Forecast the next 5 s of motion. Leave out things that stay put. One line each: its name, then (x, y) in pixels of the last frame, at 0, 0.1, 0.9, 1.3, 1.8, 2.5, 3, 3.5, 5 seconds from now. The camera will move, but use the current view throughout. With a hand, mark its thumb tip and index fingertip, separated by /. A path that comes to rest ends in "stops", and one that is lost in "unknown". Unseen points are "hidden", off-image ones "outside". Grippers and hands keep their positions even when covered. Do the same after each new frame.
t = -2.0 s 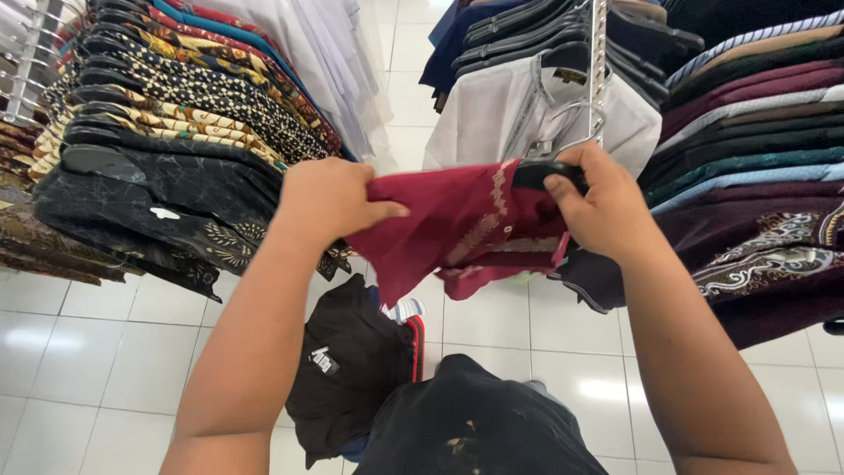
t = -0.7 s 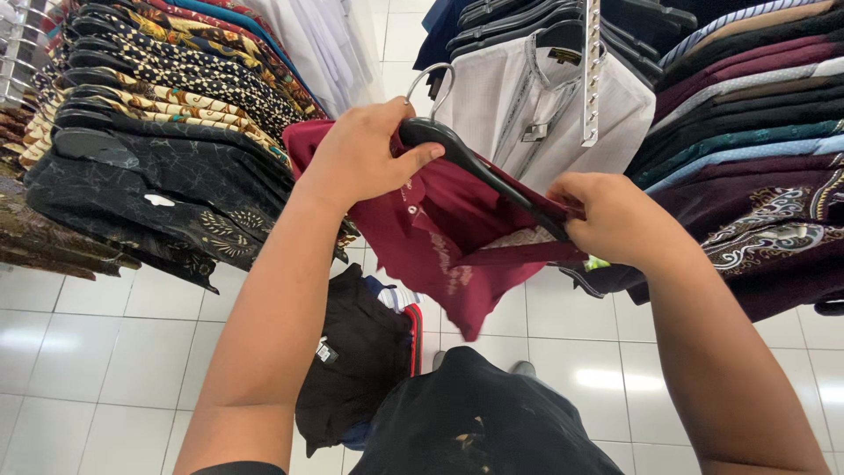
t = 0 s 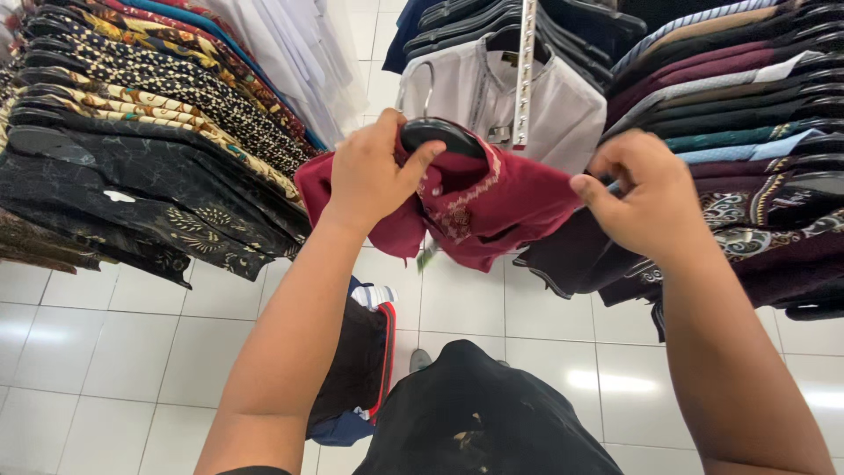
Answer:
red embroidered shirt: (462, 205) (487, 217) (510, 248) (492, 234) (502, 218) (490, 221) (488, 291) (501, 364) (478, 330)
black plastic hanger: (438, 133) (469, 145) (503, 165) (506, 183) stops
left hand: (441, 151)/(403, 142) (475, 163)/(441, 150) (504, 213)/(487, 193) (414, 237)/(409, 222) (338, 359)/(332, 362) (370, 377)/(374, 376) (471, 379)/(467, 378) (478, 408)/(483, 416) (497, 398)/(493, 401)
right hand: (582, 189)/(601, 186) (560, 201)/(556, 169) (525, 198)/(533, 194) (569, 246)/(571, 228) (485, 265)/(497, 268) (494, 272)/(487, 266) (499, 384)/(489, 369) (539, 428)/(548, 429) (520, 399)/(512, 409)

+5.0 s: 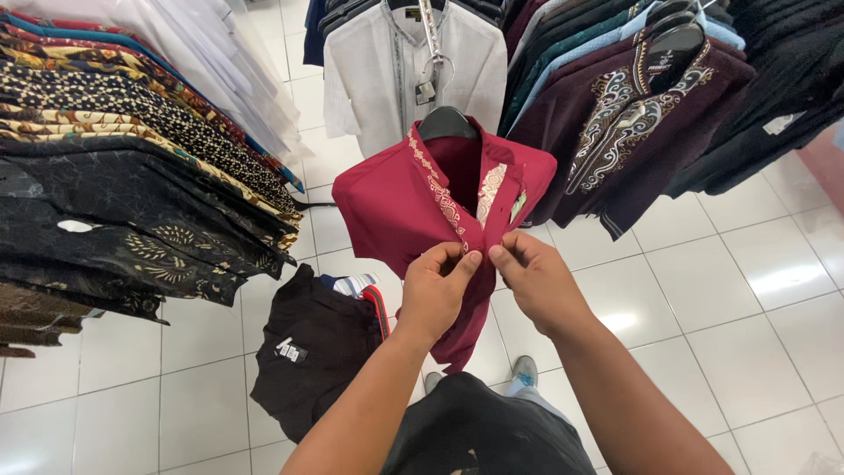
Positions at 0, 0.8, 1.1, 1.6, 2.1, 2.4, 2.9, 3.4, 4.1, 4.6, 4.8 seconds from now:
red embroidered shirt: (446, 211) (483, 201) (504, 198) (520, 192) (503, 199) (485, 203) (459, 202) (447, 198) (506, 174) (517, 169) (506, 173)
left hand: (477, 258)/(475, 265) (525, 250)/(525, 255) (548, 241)/(549, 248) (557, 235)/(561, 234) (538, 238)/(547, 250) (516, 249)/(521, 261) (478, 239)/(468, 248) (450, 224)/(433, 218) (541, 212)/(530, 202) (553, 204)/(549, 192) (547, 205)/(544, 192)
right hand: (496, 256)/(492, 267) (538, 251)/(537, 247) (566, 244)/(559, 234) (571, 236)/(572, 221) (543, 248)/(546, 237) (523, 235)/(514, 221) (484, 225)/(486, 222) (482, 224)/(484, 217) (555, 210)/(549, 203) (559, 207)/(556, 199) (550, 211)/(548, 200)

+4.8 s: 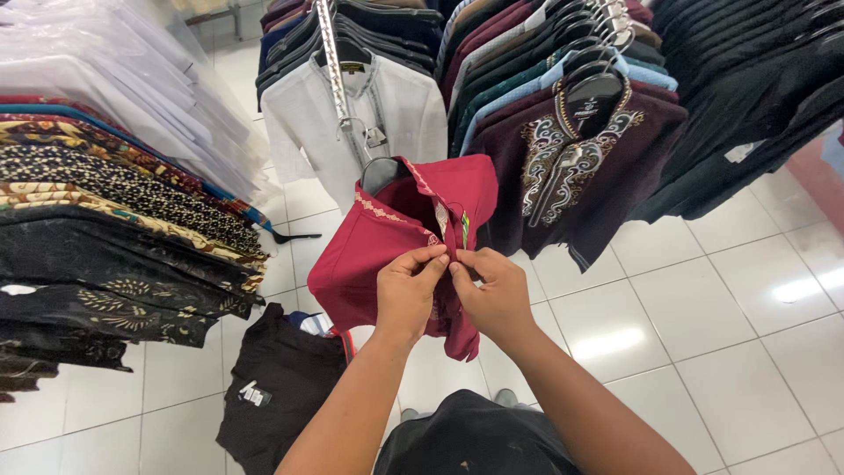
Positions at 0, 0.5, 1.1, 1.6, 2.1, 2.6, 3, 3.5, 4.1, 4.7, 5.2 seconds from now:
red embroidered shirt: (409, 235) (379, 241) (354, 246) (363, 242) (369, 248) (391, 249) (432, 228) (434, 226) (414, 206) (389, 205) (384, 208)
left hand: (451, 266)/(448, 253) (401, 282)/(406, 270) (367, 279)/(372, 274) (369, 279)/(374, 275) (394, 288)/(385, 289) (374, 274)/(370, 269) (403, 241)/(409, 219) (414, 238)/(418, 229) (405, 218)/(414, 221) (390, 222)/(396, 223) (386, 222)/(390, 230)
right hand: (455, 272)/(454, 261) (404, 284)/(409, 277) (370, 290)/(374, 281) (381, 284)/(383, 277) (391, 247)/(404, 238) (431, 236)/(430, 232) (470, 224)/(469, 222) (458, 225)/(456, 219) (416, 225)/(418, 219) (404, 232)/(405, 224) (393, 226)/(399, 228)

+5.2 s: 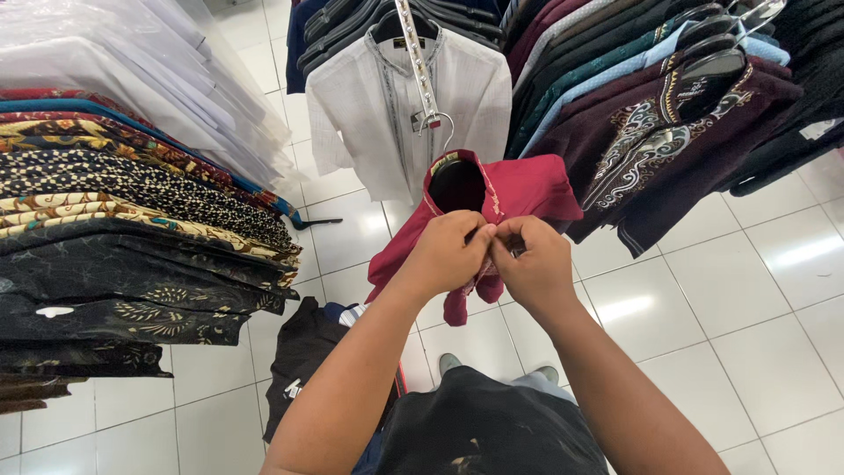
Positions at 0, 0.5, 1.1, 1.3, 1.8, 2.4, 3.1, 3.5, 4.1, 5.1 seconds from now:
red embroidered shirt: (481, 218) (473, 217) (439, 213) (435, 193) (434, 193) (476, 251) (509, 293) (517, 289) (498, 243) (451, 194)
left hand: (489, 236)/(488, 242) (471, 233)/(471, 251) (359, 226)/(351, 200) (332, 230)/(329, 218) (341, 261)/(341, 254) (499, 316)/(518, 317) (498, 378)/(514, 365) (505, 378)/(506, 362) (541, 403)/(531, 400) (363, 229)/(341, 221)
right hand: (491, 238)/(498, 239) (478, 247)/(484, 241) (523, 218)/(545, 186) (517, 206)/(541, 160) (517, 224)/(525, 229) (526, 315)/(514, 304) (597, 325)/(605, 353) (607, 312)/(610, 341) (629, 290)/(626, 280) (508, 188)/(518, 153)

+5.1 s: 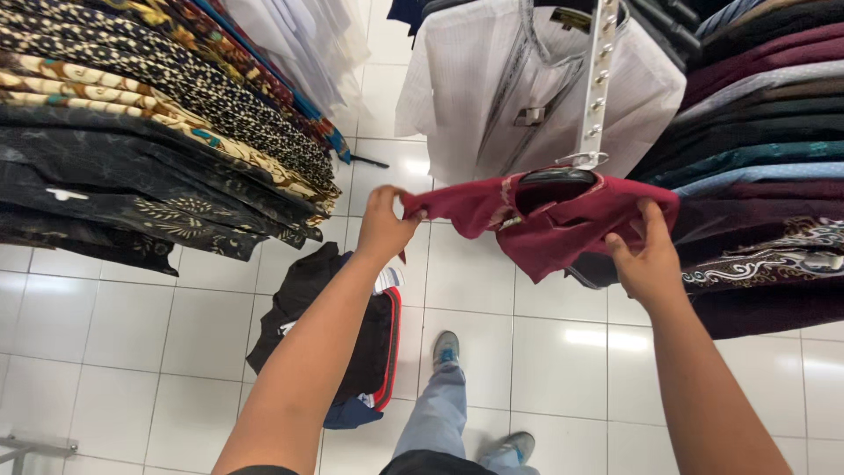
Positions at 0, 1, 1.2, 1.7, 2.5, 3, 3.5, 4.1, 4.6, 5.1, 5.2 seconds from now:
red embroidered shirt: (541, 222) (523, 350) (542, 373) (555, 427) (473, 276) (490, 192) (479, 204) (487, 217) (496, 294) (548, 436) (550, 464)
left hand: (424, 221)/(402, 200) (500, 439)/(507, 415) (502, 447)/(504, 446) outside (350, 369)/(341, 364) (408, 293)/(406, 294) (395, 201)/(386, 192) (420, 218)/(410, 233) (402, 377)/(400, 386) outside outside
right hand: (612, 243)/(643, 205) (565, 439)/(537, 408) outside/(573, 432) (606, 469)/outside outside/(597, 471) (607, 349)/(587, 343) (565, 225)/(564, 219) (553, 257)/(555, 257) (587, 403)/(581, 396) outside outside

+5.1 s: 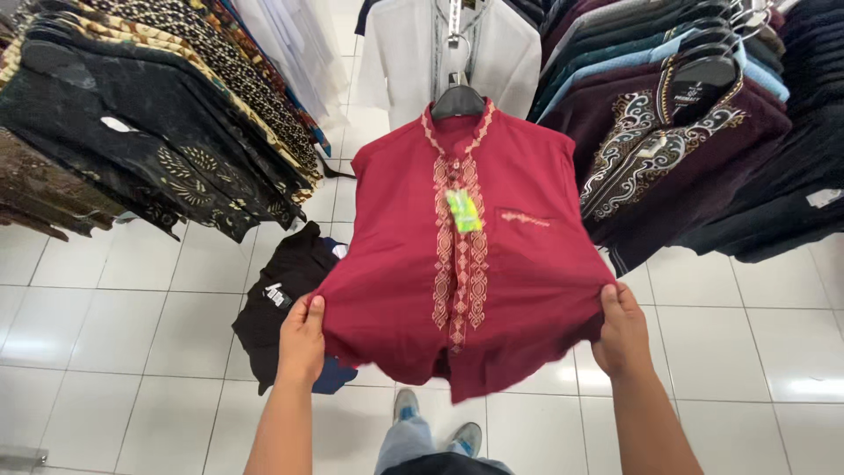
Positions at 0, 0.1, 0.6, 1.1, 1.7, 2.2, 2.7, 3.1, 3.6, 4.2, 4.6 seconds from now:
red embroidered shirt: (462, 244) (457, 244) (432, 247) (430, 240) (434, 232) (468, 230) (457, 199) (449, 161) (449, 117) (444, 127) (448, 158)
black plastic hanger: (458, 100) (458, 100) (458, 100) (458, 100) (458, 100) (458, 100) (458, 100) (458, 100) (459, 92) (462, 102) (464, 124)
left hand: (318, 298)/(328, 301) (313, 293)/(324, 294) (316, 340)/(315, 278) (290, 304)/(298, 286) (273, 270)/(287, 277) (361, 322)/(364, 318) (413, 297)/(407, 295) (399, 240)/(387, 228) (434, 91)/(425, 84) (436, 104)/(423, 93) (365, 144)/(362, 143)
right hand: (607, 288)/(594, 286) (606, 284)/(591, 283) (557, 351)/(564, 276) (558, 342)/(566, 307) (610, 282)/(598, 286) (596, 298)/(590, 303) (510, 289)/(517, 283) (495, 222)/(511, 215) (460, 102)/(490, 95) (475, 114)/(490, 101) (541, 163)/(538, 152)

